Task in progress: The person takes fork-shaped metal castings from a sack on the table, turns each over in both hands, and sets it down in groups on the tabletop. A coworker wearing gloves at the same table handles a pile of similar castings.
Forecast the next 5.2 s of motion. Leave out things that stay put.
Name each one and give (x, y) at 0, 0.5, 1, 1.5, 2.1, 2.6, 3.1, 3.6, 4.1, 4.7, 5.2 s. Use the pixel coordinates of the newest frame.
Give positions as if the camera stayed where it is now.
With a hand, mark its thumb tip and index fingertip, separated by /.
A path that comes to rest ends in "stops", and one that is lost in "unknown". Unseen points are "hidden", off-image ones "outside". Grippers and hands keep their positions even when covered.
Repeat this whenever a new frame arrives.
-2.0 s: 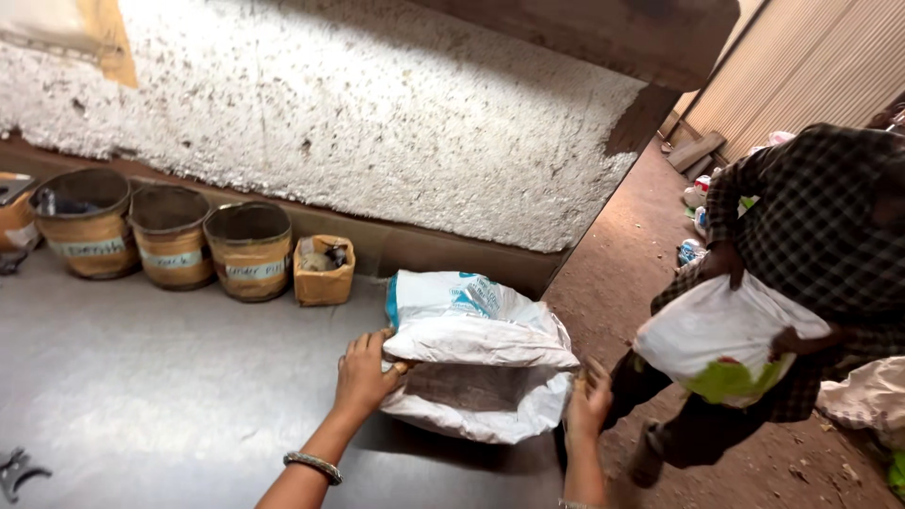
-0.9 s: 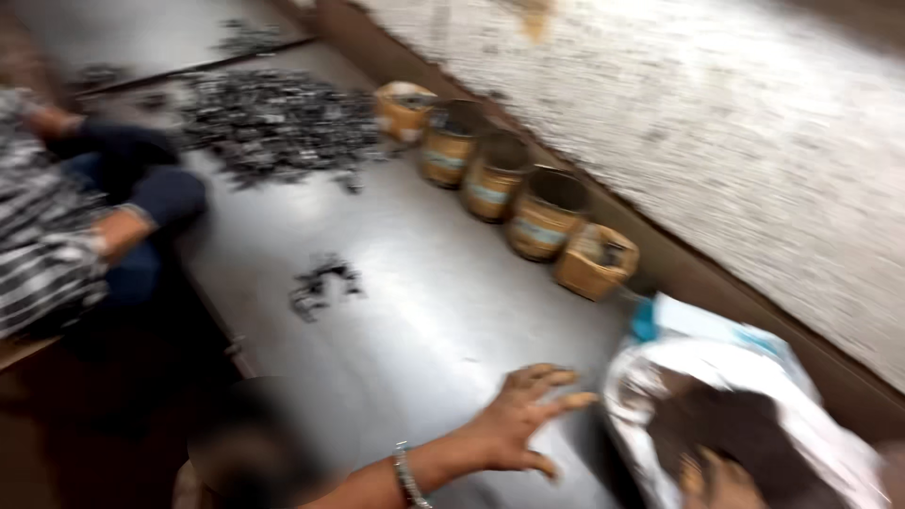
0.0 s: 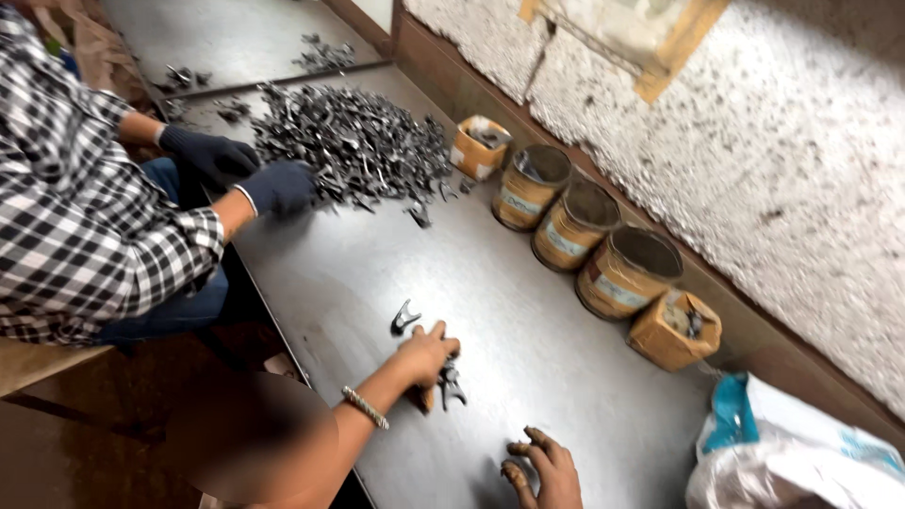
white woven sack with blue print: (792, 455) (792, 455) (792, 455) (792, 455) (792, 455) (792, 455) outside outside outside outside outside
left hand: (429, 383)/(464, 349) (483, 446)/(454, 360) outside outside outside outside outside outside outside outside outside
right hand: (498, 463)/(506, 437) outside outside outside outside outside outside outside outside outside outside

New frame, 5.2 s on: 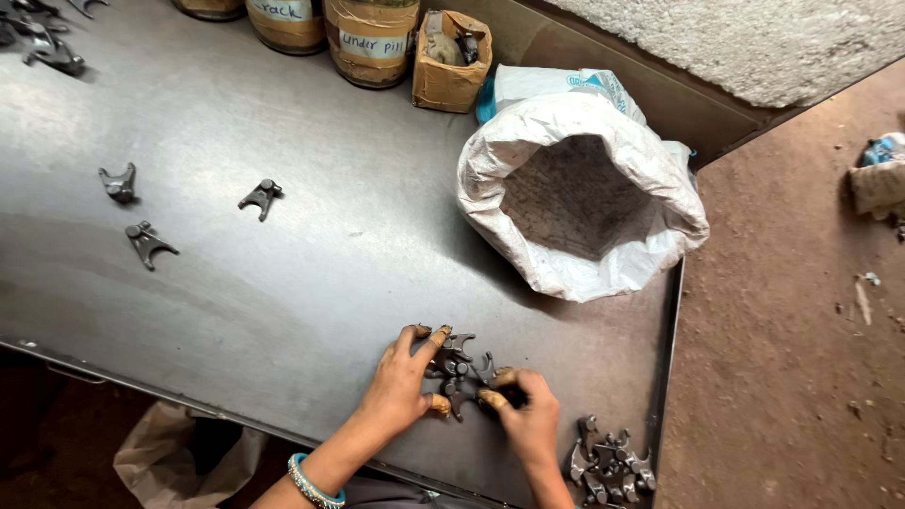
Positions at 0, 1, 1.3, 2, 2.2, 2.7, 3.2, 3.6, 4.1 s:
white woven sack with blue print: (580, 187) (519, 136) (543, 186) (583, 173) stops
fork-shaped metal casting: (485, 373) (508, 410) (529, 429) (471, 386) (461, 390) (484, 402) (452, 396) (435, 389) (499, 351)
left hand: (442, 404)/(446, 330) (494, 262)/(521, 240) (537, 278)/(527, 257) (476, 326)/(478, 302) (441, 358)/(442, 326) (455, 402)/(445, 350) (431, 410)/(429, 389) (408, 382)/(414, 379) (398, 357)/(398, 364)
right hand: (488, 392)/(500, 381) (540, 410)/(519, 394) (545, 417)/(531, 414) (458, 396)/(481, 373) (449, 411)/(472, 385) (479, 407)/(496, 389) (476, 399)/(475, 387) (438, 415)/(454, 377) (499, 340)/(503, 328)

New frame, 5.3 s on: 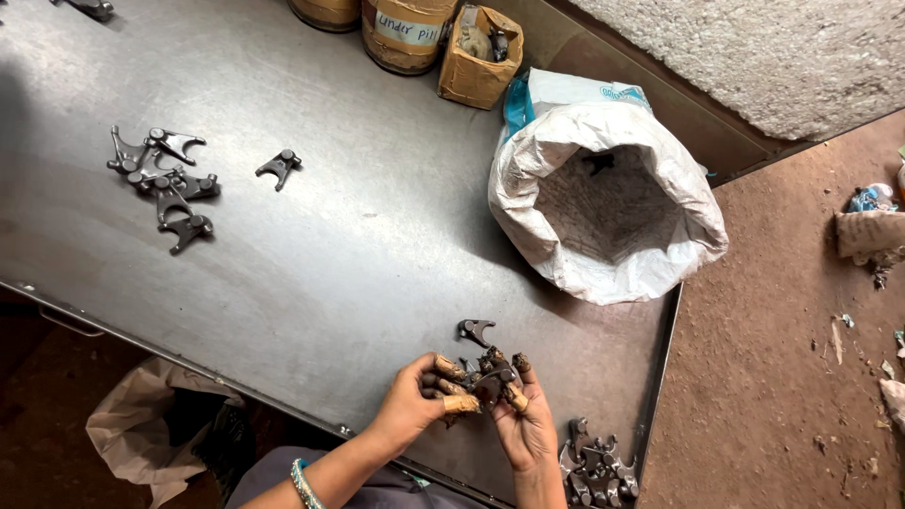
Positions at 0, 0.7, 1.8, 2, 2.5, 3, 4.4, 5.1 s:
fork-shaped metal casting: (491, 382) (475, 383) (599, 174) (599, 174) (599, 174) hidden hidden hidden
fork-shaped metal casting: (450, 385) (443, 393) (462, 380) (470, 388) (546, 315) hidden hidden hidden
fork-shaped metal casting: (475, 332) (475, 332) (475, 332) (475, 332) (475, 332) (474, 346) (461, 350) hidden
left hand: (470, 401)/(461, 376) (451, 387)/(444, 381) (445, 379)/(445, 354) (446, 382)/(443, 373) (442, 377)/(430, 366) (443, 370)/(436, 332) (424, 341)/(411, 337) (152, 168)/(77, 32)
right hand: (510, 385)/(517, 358) (494, 395)/(497, 367) (482, 388)/(485, 368) (489, 385)/(479, 373) (529, 335)/(534, 313) (487, 353)/(499, 327) (470, 339)/(462, 337) (188, 111)/(191, 83)

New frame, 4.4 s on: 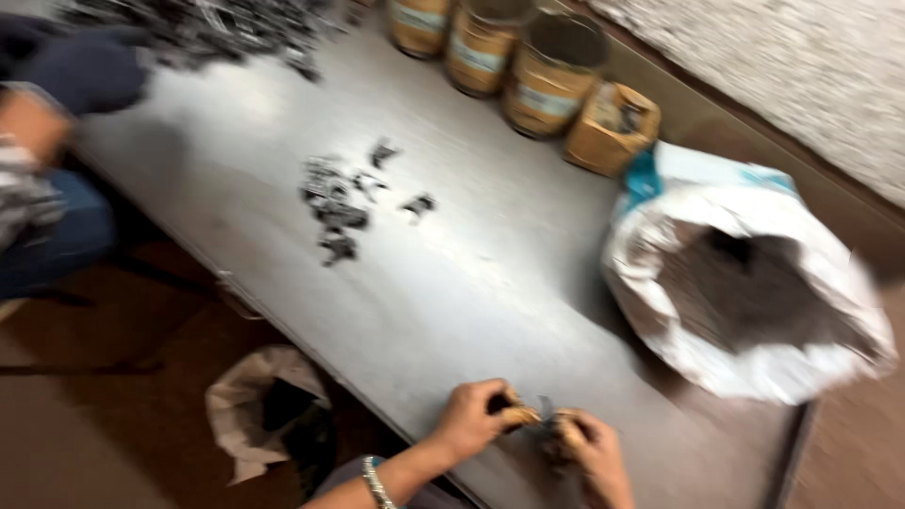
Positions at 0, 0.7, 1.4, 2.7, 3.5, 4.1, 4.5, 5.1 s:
fork-shaped metal casting: hidden hidden (411, 303) (575, 421) (273, 407) hidden hidden hidden
fork-shaped metal casting: hidden hidden (430, 294) (625, 473) (622, 451) (626, 477) (633, 477) (611, 493)
fork-shaped metal casting: hidden hidden (437, 279) (620, 436) (613, 421) (632, 436) (669, 477) (669, 477)
fork-shaped metal casting: hidden hidden (445, 263) (646, 452) hidden hidden hidden (667, 483)
fork-shaped metal casting: hidden hidden (422, 298) (613, 432) stops
fork-shaped metal casting: hidden hidden (411, 317) hidden (577, 446) stops
fork-shaped metal casting: hidden hidden (411, 287) hidden (569, 414) stops
fork-shaped metal casting: hidden hidden (424, 275) (567, 397) (581, 387) stops
fork-shaped metal casting: hidden hidden (419, 264) (562, 382) (569, 369) stops
fork-shaped metal casting: hidden hidden (427, 252) (580, 345) stops
left hand: (528, 414)/(514, 406) (328, 215)/(303, 110) (398, 315)/(414, 235) (578, 446)/(578, 357) (305, 402)/(291, 399) (275, 333)/(251, 336) (545, 390)/(543, 359) (596, 497)/(599, 477)
right hand: (566, 418)/(557, 413) (365, 175)/(371, 152) (436, 302)/(431, 258) (662, 478)/(682, 459) (625, 408)/(630, 388) (634, 460)/(649, 418) (648, 481)/(672, 459) outside/(621, 488)

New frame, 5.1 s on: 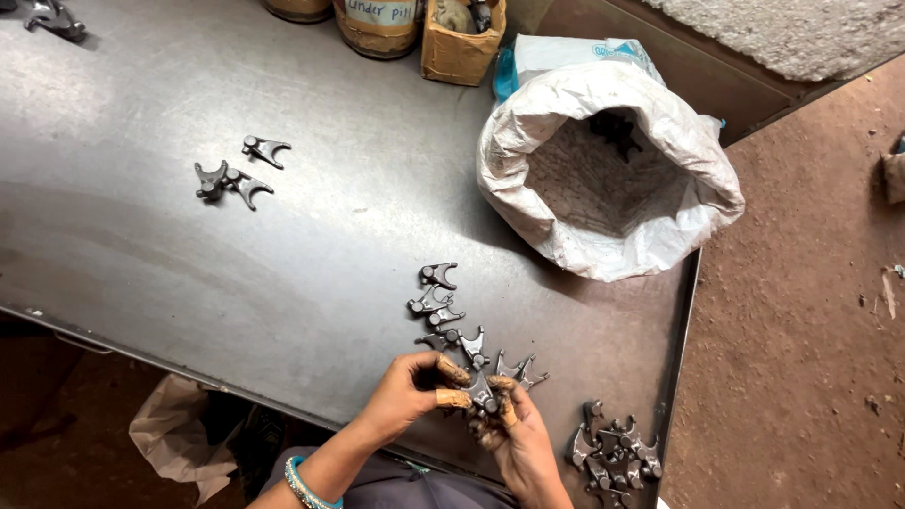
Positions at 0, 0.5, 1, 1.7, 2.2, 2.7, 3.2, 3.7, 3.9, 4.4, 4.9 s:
fork-shaped metal casting: (481, 389) (464, 389) (239, 412) (142, 406) hidden hidden hidden hidden hidden hidden hidden
fork-shaped metal casting: (505, 370) (504, 384) (490, 399) (470, 388) (484, 380) (486, 373) hidden hidden hidden hidden hidden
fork-shaped metal casting: (527, 375) (527, 375) (527, 375) (527, 375) (527, 375) (527, 375) (527, 375) (525, 368) (527, 374) (479, 373) hidden
fork-shaped metal casting: (472, 346) (472, 346) (472, 346) (472, 346) (472, 346) (472, 346) (472, 346) (472, 346) (472, 346) (472, 346) (491, 333)
fork-shaped metal casting: (442, 359) (442, 359) (442, 359) (442, 359) (442, 359) (452, 361) (462, 363) (476, 344) (479, 339) (470, 334) (464, 336)
fork-shaped metal casting: (438, 341) (438, 341) (438, 341) (438, 341) (438, 341) (438, 341) (438, 341) (451, 323) (455, 316) stops
left hand: (462, 398)/(464, 380) (469, 384)/(470, 374) (248, 425)/(242, 410) (165, 395)/(138, 388) (263, 316)/(244, 309) (473, 376)/(475, 366) (471, 395)/(464, 362) (468, 357)/(470, 332) (485, 370)/(481, 336) (463, 367)/(459, 361) (458, 355)/(450, 344)
right hand: (501, 402)/(495, 381) (513, 401)/(518, 379) (484, 406)/(502, 387) (483, 394)/(498, 376) (501, 399)/(515, 378) (514, 377)/(498, 364) (580, 334)/(590, 316) (523, 377)/(534, 368) (541, 380)/(537, 371) (500, 362)/(496, 353) (499, 357)/(511, 339)

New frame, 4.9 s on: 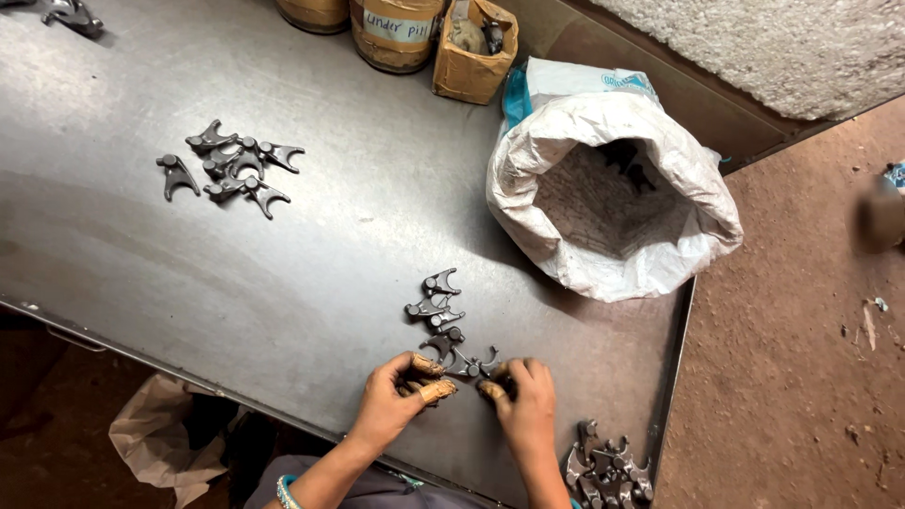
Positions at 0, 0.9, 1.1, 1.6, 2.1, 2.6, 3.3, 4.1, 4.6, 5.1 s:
fork-shaped metal casting: (482, 365) (553, 350) hidden hidden hidden hidden hidden hidden hidden hidden
fork-shaped metal casting: (455, 368) (456, 364) (455, 363) (473, 391) (539, 334) hidden hidden hidden hidden hidden
fork-shaped metal casting: (443, 342) (443, 342) (443, 342) (443, 342) (447, 335) (448, 358) (463, 383) hidden hidden hidden
fork-shaped metal casting: (445, 318) (445, 318) (445, 318) (445, 318) (445, 318) (445, 318) (445, 318) (457, 363) (484, 396) hidden
fork-shaped metal casting: (427, 307) (427, 307) (427, 307) (427, 307) (427, 307) (429, 310) (441, 328) (435, 329) (447, 340) (445, 343)
left hand: (448, 389)/(440, 376) (433, 383)/(429, 377) (427, 371)/(423, 357) (451, 393)/(450, 377) (443, 376)/(433, 347) (419, 342)/(435, 309) (438, 384)/(436, 369) (413, 359)/(412, 332) (439, 381)/(440, 346) (412, 362)/(414, 335)
right hand: (490, 390)/(502, 372) (548, 355)/(560, 332) (476, 373)/(493, 341) (498, 384)/(488, 371) (527, 341)/(529, 326) (459, 368)/(468, 348) (486, 379)/(469, 375) (449, 378)/(473, 372) (502, 386)/(495, 388) (437, 355)/(463, 321)

